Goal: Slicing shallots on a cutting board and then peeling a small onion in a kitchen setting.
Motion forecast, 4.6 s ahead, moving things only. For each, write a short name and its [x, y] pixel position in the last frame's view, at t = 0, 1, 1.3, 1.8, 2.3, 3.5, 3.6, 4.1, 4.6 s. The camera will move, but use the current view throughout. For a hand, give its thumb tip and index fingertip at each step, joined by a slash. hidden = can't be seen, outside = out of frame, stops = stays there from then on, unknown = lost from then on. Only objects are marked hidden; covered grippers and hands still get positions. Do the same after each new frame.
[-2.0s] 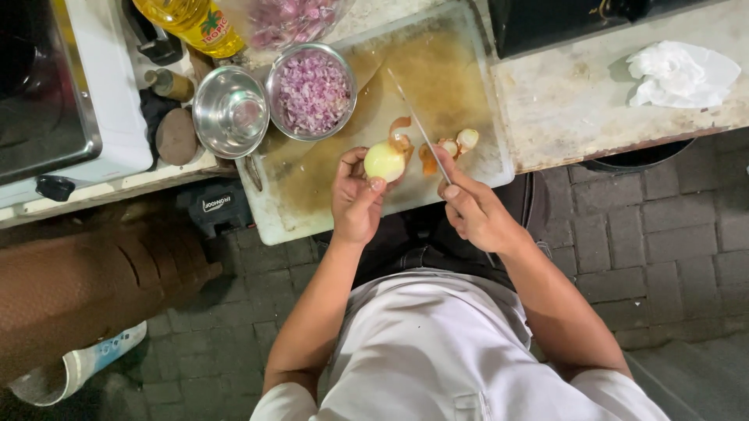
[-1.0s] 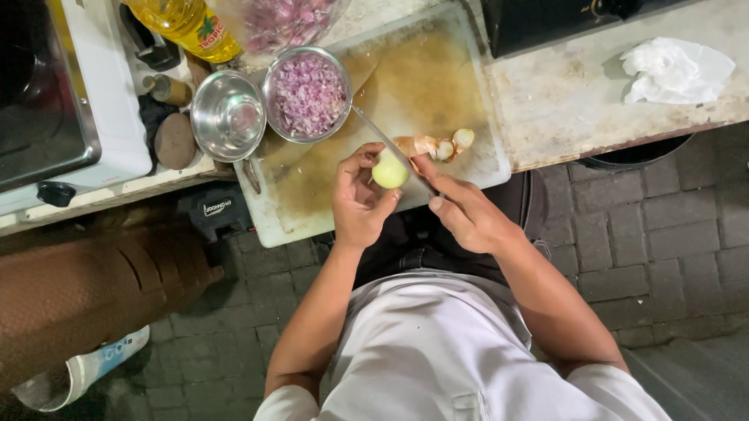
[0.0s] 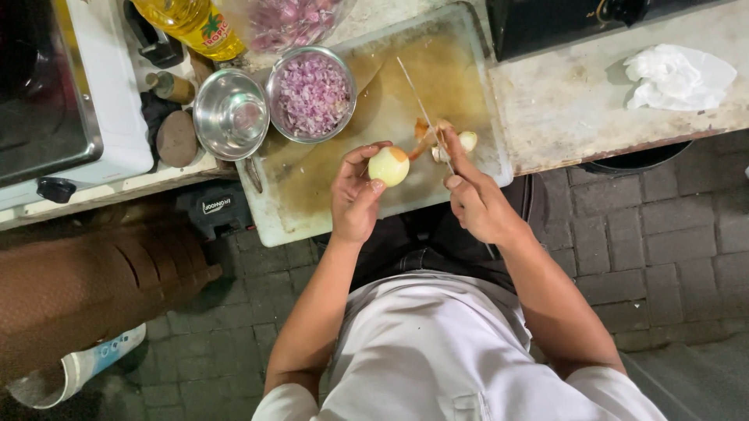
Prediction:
kitchen knife: [437, 138] [420, 160] [444, 186] [428, 178] [468, 121] [439, 185] [439, 186] [441, 194] [428, 179]
small yellow onion: [389, 166] [391, 170] [389, 170] [387, 165] [369, 153] [399, 145] [398, 145] [394, 140] [392, 137]
brown onion skins: [428, 134] [418, 152] [424, 146] [424, 146] [443, 116] [417, 72] stops
left hand: [381, 181]/[373, 151] [388, 184]/[380, 149] [375, 181]/[379, 145] [398, 179]/[379, 143] [359, 159]/[357, 135] [408, 162]/[393, 144] [409, 161]/[394, 144] [404, 154]/[390, 139] [400, 154]/[389, 136]
right hand: [458, 174]/[444, 124] [445, 197]/[426, 163] [451, 197]/[432, 154] [440, 194]/[419, 158] [481, 150]/[469, 117] [459, 222]/[458, 205] [461, 221]/[460, 206] [465, 234]/[471, 233] [448, 213]/[451, 207]

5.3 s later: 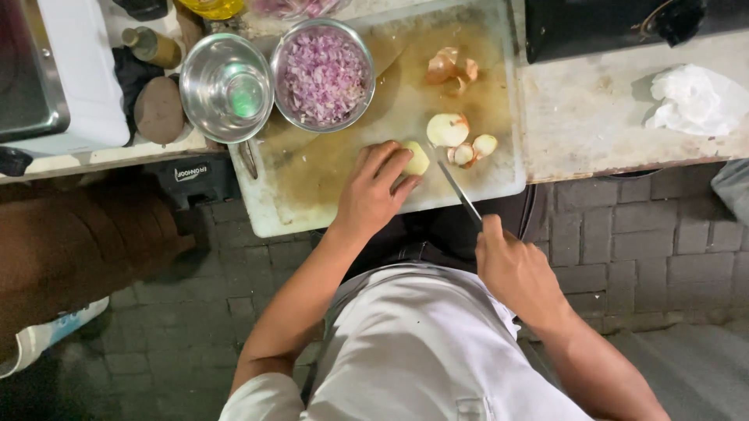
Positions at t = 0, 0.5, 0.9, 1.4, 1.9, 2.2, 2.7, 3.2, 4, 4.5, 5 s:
kitchen knife: [463, 199] [457, 212] [449, 212] [455, 218] [454, 215] [451, 216] [444, 207] [458, 223] [440, 207] [453, 220] [445, 217]
right hand: [487, 240]/[487, 233] [483, 254]/[484, 248] [471, 255]/[476, 252] [481, 265]/[483, 263] [475, 261]/[479, 259] [479, 261]/[481, 259] [471, 251]/[475, 252] [481, 273]/[486, 271] [467, 250]/[471, 251] [483, 273]/[484, 270] [474, 254]/[474, 259]

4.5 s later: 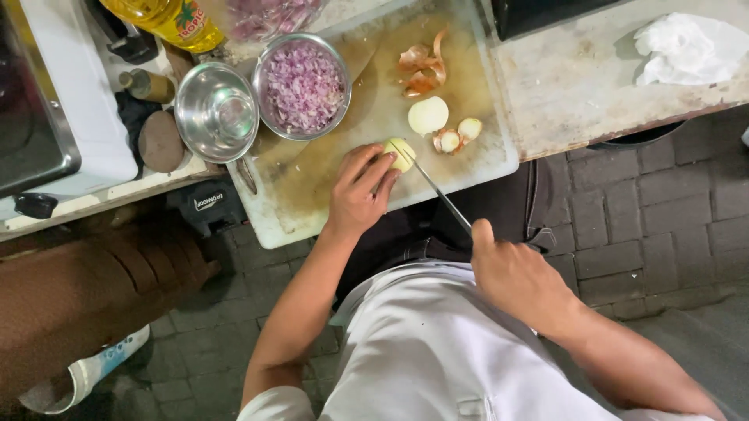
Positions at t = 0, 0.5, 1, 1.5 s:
right hand: [486, 255]/[487, 252] [475, 238]/[476, 242] [490, 253]/[492, 254] [470, 248]/[475, 245]

